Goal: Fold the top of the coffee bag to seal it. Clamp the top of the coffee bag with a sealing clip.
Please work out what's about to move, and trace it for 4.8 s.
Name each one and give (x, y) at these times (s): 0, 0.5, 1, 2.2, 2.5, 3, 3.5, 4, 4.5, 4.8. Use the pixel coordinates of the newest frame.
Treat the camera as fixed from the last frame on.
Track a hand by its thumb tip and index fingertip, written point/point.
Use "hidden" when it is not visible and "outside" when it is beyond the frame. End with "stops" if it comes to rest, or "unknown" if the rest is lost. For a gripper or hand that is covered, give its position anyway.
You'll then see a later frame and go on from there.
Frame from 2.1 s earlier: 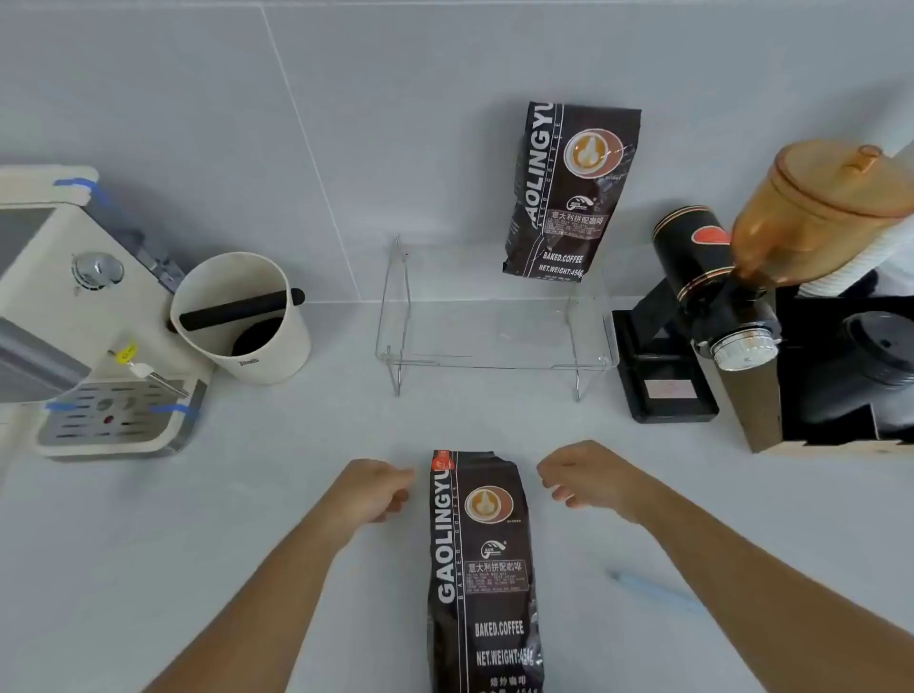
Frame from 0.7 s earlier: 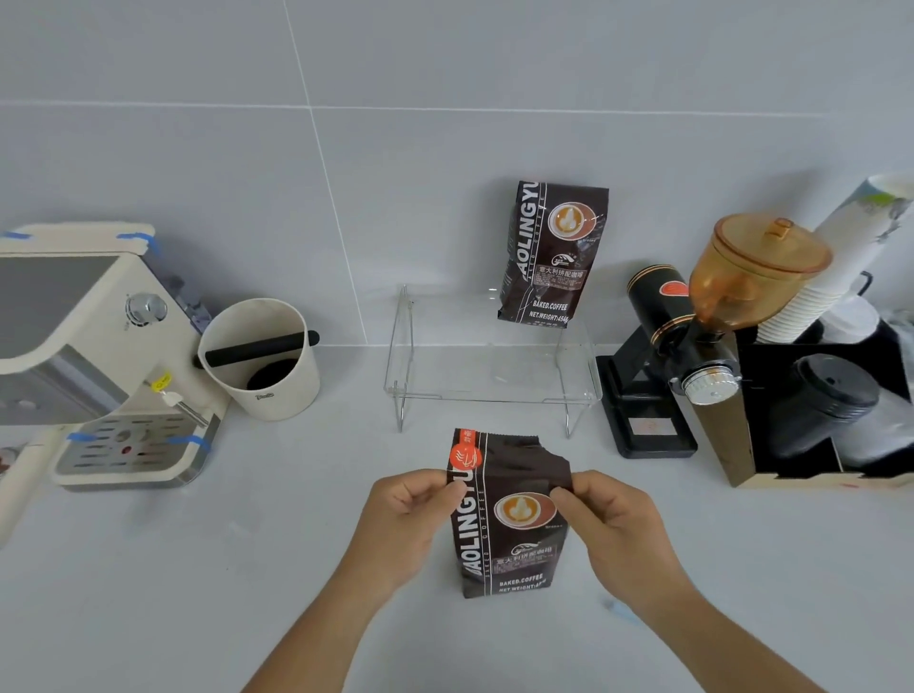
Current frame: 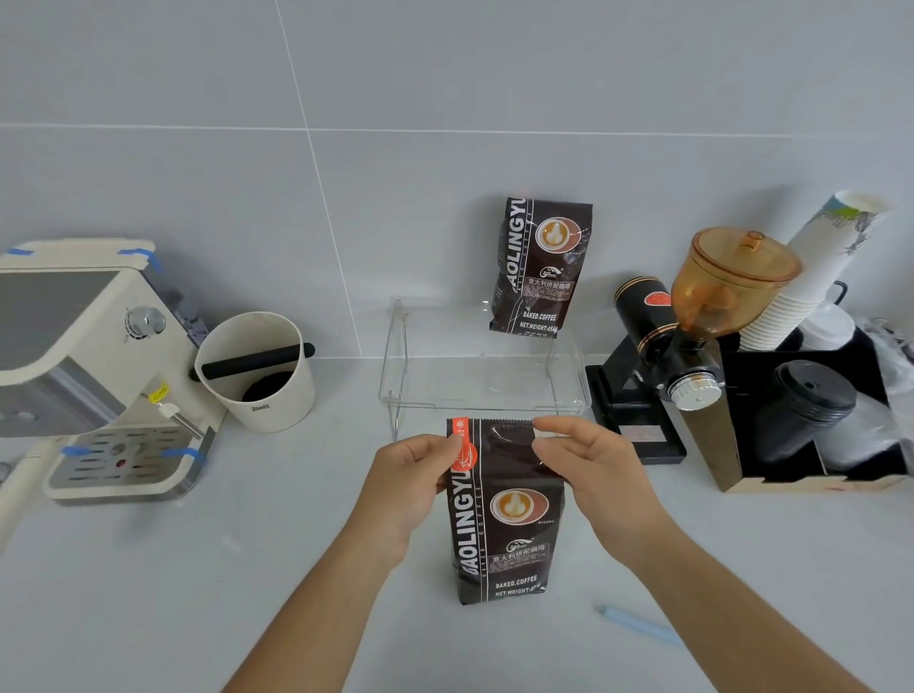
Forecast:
dark brown coffee bag: (504, 517) (504, 528) (505, 544) (505, 555) (510, 556) (512, 545) (514, 548) (512, 547) (509, 547) (509, 556)
light blue sealing clip: (640, 624) (640, 624) (640, 624) (640, 624) (640, 624) (640, 624) (698, 618) (711, 611) (715, 560) (639, 555)
left hand: (461, 438)/(475, 457) (466, 465)/(454, 436) (466, 476)/(476, 479) (467, 506)/(480, 504) (465, 507)/(479, 497) (457, 500)/(473, 496) (456, 505)/(474, 499) (451, 501)/(470, 493) (447, 498)/(467, 490) (451, 507)/(467, 500)
right hand: (535, 443)/(529, 428) (531, 458)/(520, 438) (521, 474)/(518, 482) (533, 509)/(520, 511) (551, 503)/(533, 496) (698, 587)/(687, 579) (717, 632)/(707, 626) (728, 618)/(718, 632) (699, 536)/(690, 543) (640, 504)/(637, 511)

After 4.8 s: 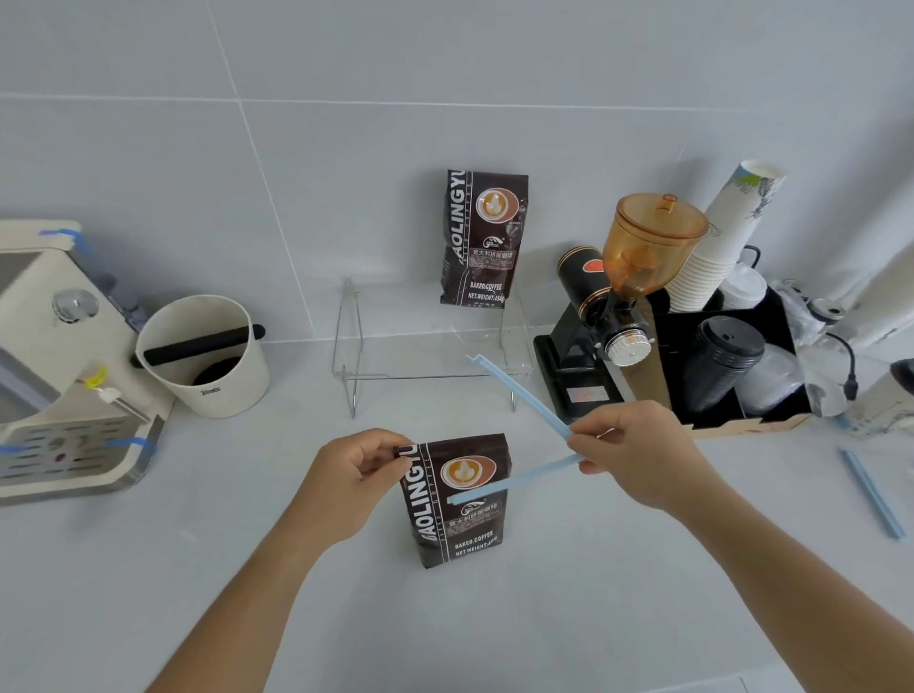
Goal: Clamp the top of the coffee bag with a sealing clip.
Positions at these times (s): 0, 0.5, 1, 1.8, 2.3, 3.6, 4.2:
light blue sealing clip: (531, 436) (444, 455) (425, 448) (424, 427) (432, 431) (417, 439) (419, 441)
right hand: (573, 442)/(569, 447) (510, 433)/(506, 440) (498, 433)/(489, 439) (498, 458)/(486, 434) stops

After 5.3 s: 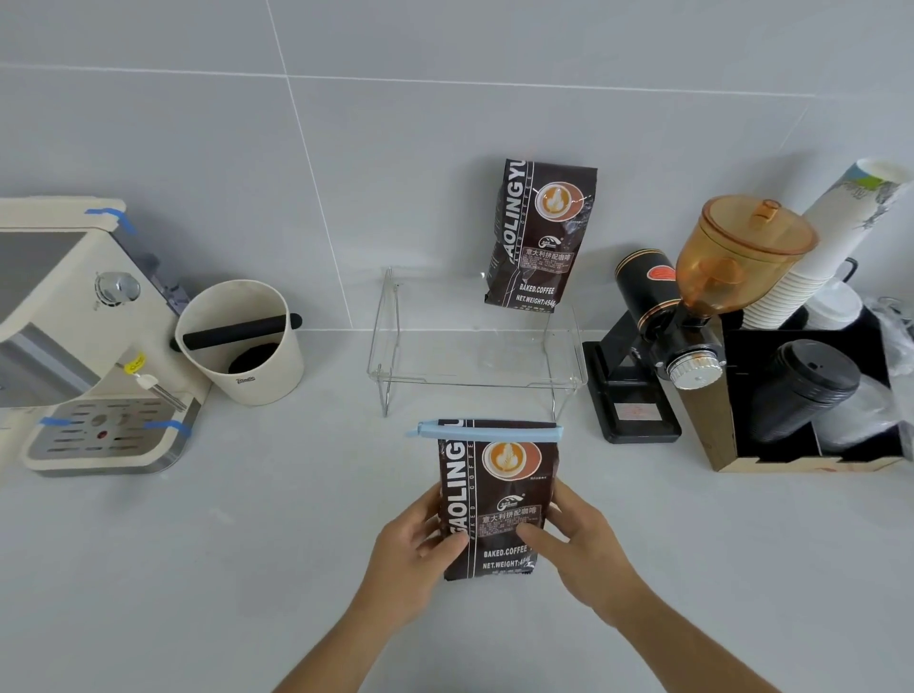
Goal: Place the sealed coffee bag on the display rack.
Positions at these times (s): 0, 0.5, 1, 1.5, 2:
dark brown coffee bag: (494, 499) (462, 336) (435, 217) (432, 225) (439, 231)
light blue sealing clip: (491, 432) (449, 253) (417, 132) (417, 159) (426, 164)
left hand: (464, 535)/(457, 482) (419, 392)/(413, 339) (403, 255)/(402, 215) (409, 252)/(410, 225) (413, 260)/(413, 235)
right hand: (522, 529)/(523, 475) (493, 376)/(495, 321) (464, 255)/(469, 199) (456, 247)/(465, 202) (452, 251)/(454, 229)

